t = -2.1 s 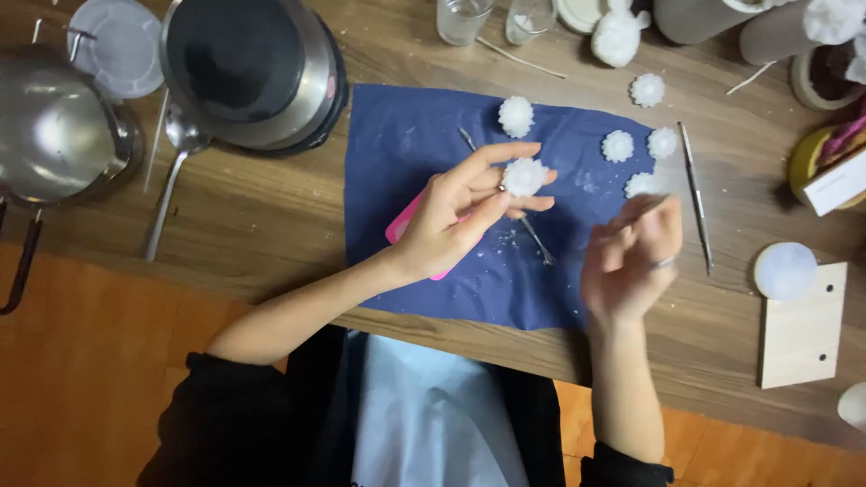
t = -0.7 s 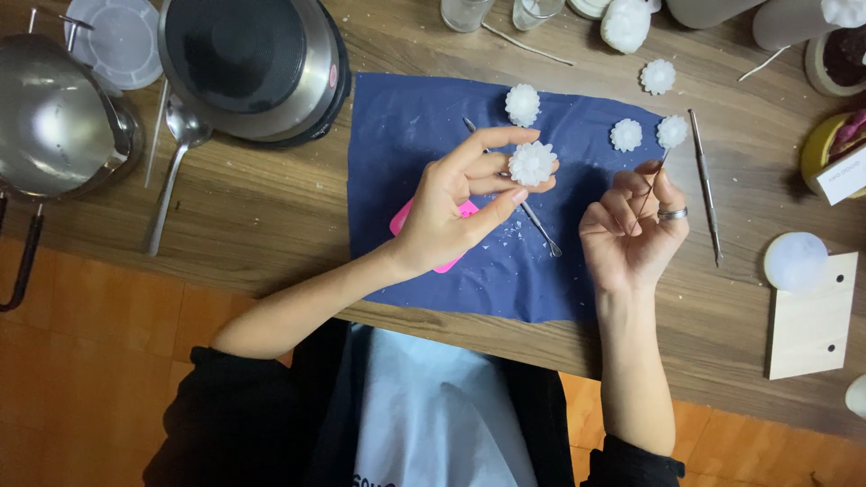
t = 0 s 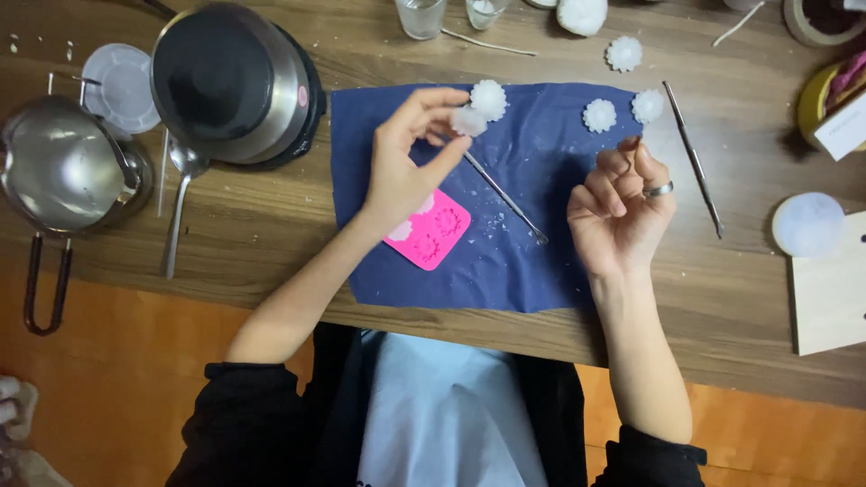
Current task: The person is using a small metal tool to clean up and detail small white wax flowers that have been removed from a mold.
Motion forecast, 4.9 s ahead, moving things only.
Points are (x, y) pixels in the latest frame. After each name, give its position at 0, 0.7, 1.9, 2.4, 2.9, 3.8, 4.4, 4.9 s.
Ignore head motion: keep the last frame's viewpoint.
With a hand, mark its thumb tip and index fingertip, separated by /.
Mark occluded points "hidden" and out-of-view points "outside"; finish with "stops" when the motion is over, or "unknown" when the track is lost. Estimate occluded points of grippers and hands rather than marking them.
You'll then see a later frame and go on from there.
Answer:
white wax flower: (468, 120) (465, 78) (480, 89) stops
white wax flower: (598, 115) (598, 115) (598, 115) (601, 119) (554, 141) (488, 198) (495, 207) (488, 198)
small flat metal blade: (636, 149) (647, 172) (669, 158) (681, 143) (661, 147) (537, 200) (538, 208) (538, 209)
left hand: (469, 139)/(465, 104) (479, 96)/(501, 63) (582, 132)/(589, 92) (589, 126)/(608, 105) (569, 164)/(585, 110) (493, 208)/(500, 188) (498, 217)/(504, 205) (496, 205)/(499, 198)
right hand: (638, 153)/(636, 147) (661, 148)/(661, 145) (678, 149)/(676, 141) (686, 146)/(688, 135) (667, 142)/(663, 138) (531, 196)/(543, 195) (530, 208)/(538, 205) (537, 205)/(541, 210)

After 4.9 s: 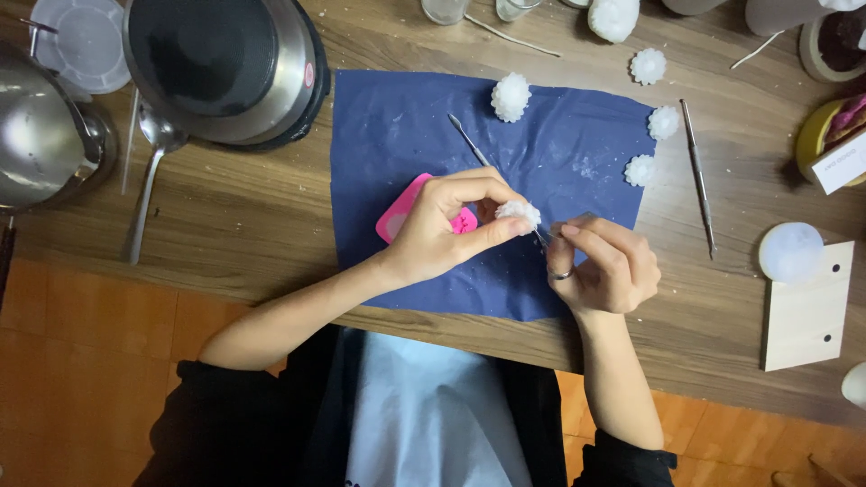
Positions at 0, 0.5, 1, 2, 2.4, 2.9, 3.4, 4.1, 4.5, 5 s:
white wax flower: (518, 215) (521, 221) (521, 226) (525, 240) (515, 228) (516, 230) (518, 232) (517, 225) (519, 231) (519, 233)
small flat metal blade: (563, 227) (562, 225) (562, 228) (552, 232) (549, 242) (542, 234) stops
right hand: (563, 224)/(565, 229) (559, 220)/(559, 226) (561, 225)/(560, 231) (553, 234)/(543, 245) (562, 234)/(560, 231) (550, 232)/(549, 230) (542, 233)/(541, 230) stops

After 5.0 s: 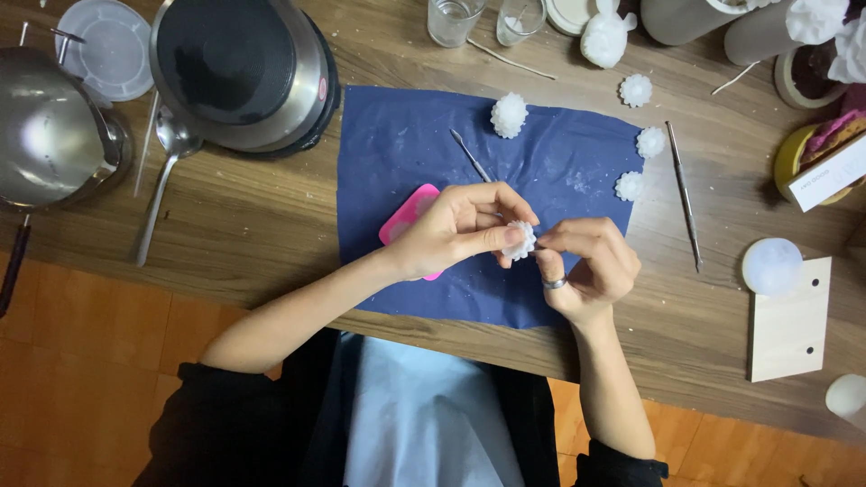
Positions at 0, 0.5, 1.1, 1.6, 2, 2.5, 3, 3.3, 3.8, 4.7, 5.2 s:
white wax flower: (518, 239) (517, 240) (515, 218) (518, 230) (519, 233) (520, 236) (522, 242) (524, 243) (524, 248) (526, 256) (525, 261)
small flat metal blade: (540, 242) (537, 233) (545, 234) (549, 237) (554, 238) (560, 241) (560, 242) (561, 243) (559, 244) (553, 247) (550, 250)
left hand: (522, 234)/(535, 223) (521, 235)/(533, 221) (519, 226)/(524, 197) (528, 237)/(528, 222) (531, 241)/(530, 228) (532, 245)/(530, 231) (529, 251)/(532, 237) (530, 254)/(535, 238) (528, 254)/(537, 244) (526, 259)/(535, 234) (527, 266)/(533, 245)
right hand: (539, 243)/(540, 240) (526, 245)/(530, 244) (551, 227)/(556, 221) (555, 228)/(555, 234) (551, 234)/(550, 239) (553, 240)/(554, 243) (554, 245)/(547, 249) (556, 245)/(551, 249) (553, 249)/(546, 251) (549, 250)/(549, 259) (549, 252)/(541, 261)

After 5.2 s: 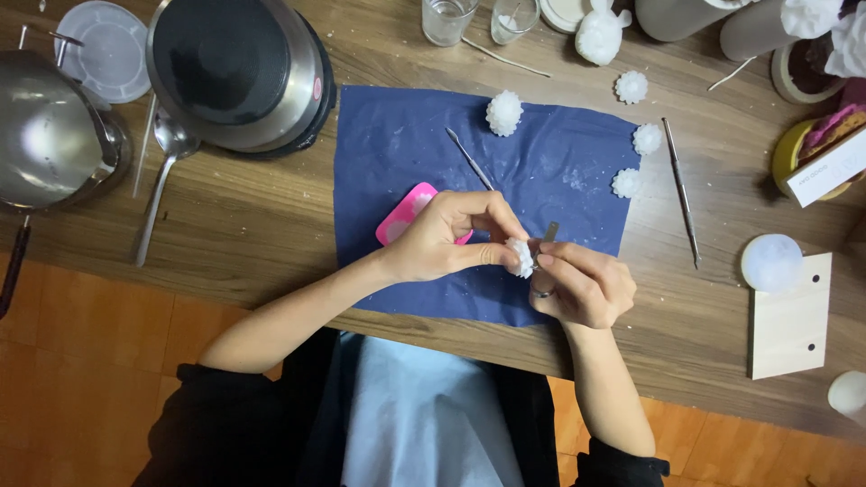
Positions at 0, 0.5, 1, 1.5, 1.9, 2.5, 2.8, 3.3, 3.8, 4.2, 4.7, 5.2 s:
white wax flower: (520, 257) (514, 248) (513, 246) (513, 244) (510, 237) (514, 233) (515, 236) (517, 237) (517, 243) stops
left hand: (522, 262)/(527, 241) (518, 239)/(529, 232) (515, 235)/(528, 229) (515, 233)/(529, 225) (513, 231)/(524, 219) (518, 240)/(522, 227) (517, 242)/(522, 230) (520, 245)/(525, 233) (518, 248)/(523, 238) stops
right hand: (544, 249)/(537, 258) (550, 241)/(552, 238) (532, 243)/(534, 242) (527, 242)/(529, 241) (535, 257)/(532, 253) (546, 236)/(551, 245) (541, 242)/(542, 248) (544, 244)/(542, 247) (546, 249)/(541, 253) stops

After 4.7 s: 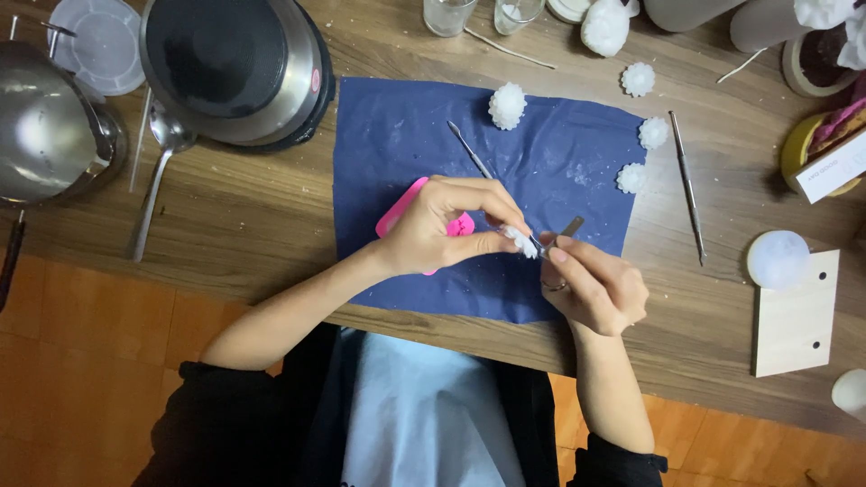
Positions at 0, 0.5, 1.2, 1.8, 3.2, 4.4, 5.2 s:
small flat metal blade: (559, 237) (555, 239) (553, 241) (549, 244) (536, 245) (535, 237) (536, 233)
left hand: (524, 245)/(530, 235) (525, 249)/(530, 238) (523, 251)/(528, 241) (523, 253)/(524, 246) (514, 239)/(528, 217) (520, 240)/(530, 226) (517, 232)/(526, 218)
right hand: (551, 248)/(549, 252) (547, 250)/(546, 254) (542, 255)/(544, 259) (545, 248)/(539, 255) (550, 237)/(550, 235) (528, 240)/(532, 240) (527, 235)/(529, 236)

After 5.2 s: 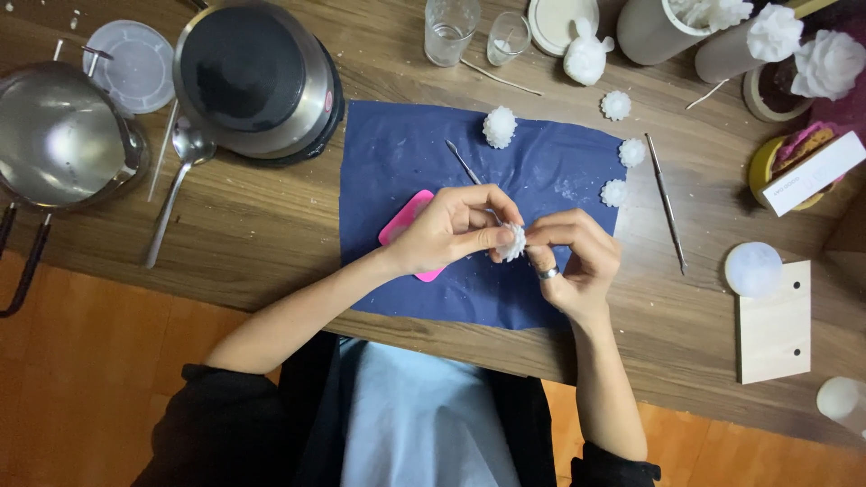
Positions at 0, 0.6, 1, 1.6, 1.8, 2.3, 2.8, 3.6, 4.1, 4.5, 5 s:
white wax flower: (510, 241) (497, 236) (485, 245) (506, 256) (509, 260) (504, 294) (504, 287) (505, 282) (500, 286) (477, 253) (488, 252)
small flat metal blade: (530, 233) (530, 279) (549, 312) (545, 323) (535, 343) (535, 343) (535, 343) (535, 343) (535, 343) (558, 288) (554, 288)
pink silicone mold: (424, 235) (424, 235) (424, 235) (424, 235) (424, 235) (424, 235) (429, 233) (380, 204) stops
left hand: (513, 236)/(521, 224) (505, 234)/(511, 220) (494, 242)/(503, 232) (500, 265)/(517, 244) (501, 271)/(520, 250) (487, 292)/(503, 250) (436, 289)/(451, 211) (380, 273)/(405, 196) (501, 279)/(516, 245) (483, 270)/(494, 243) (494, 264)/(499, 253)
right hand: (523, 236)/(523, 239) (523, 248)/(535, 248) (567, 273)/(561, 273) (549, 295)/(546, 298) (551, 302)/(549, 305) (501, 301)/(512, 288) (500, 302)/(512, 277) (506, 294)/(512, 276) (498, 305)/(508, 289) (556, 303)/(559, 295) (551, 287)/(560, 281)

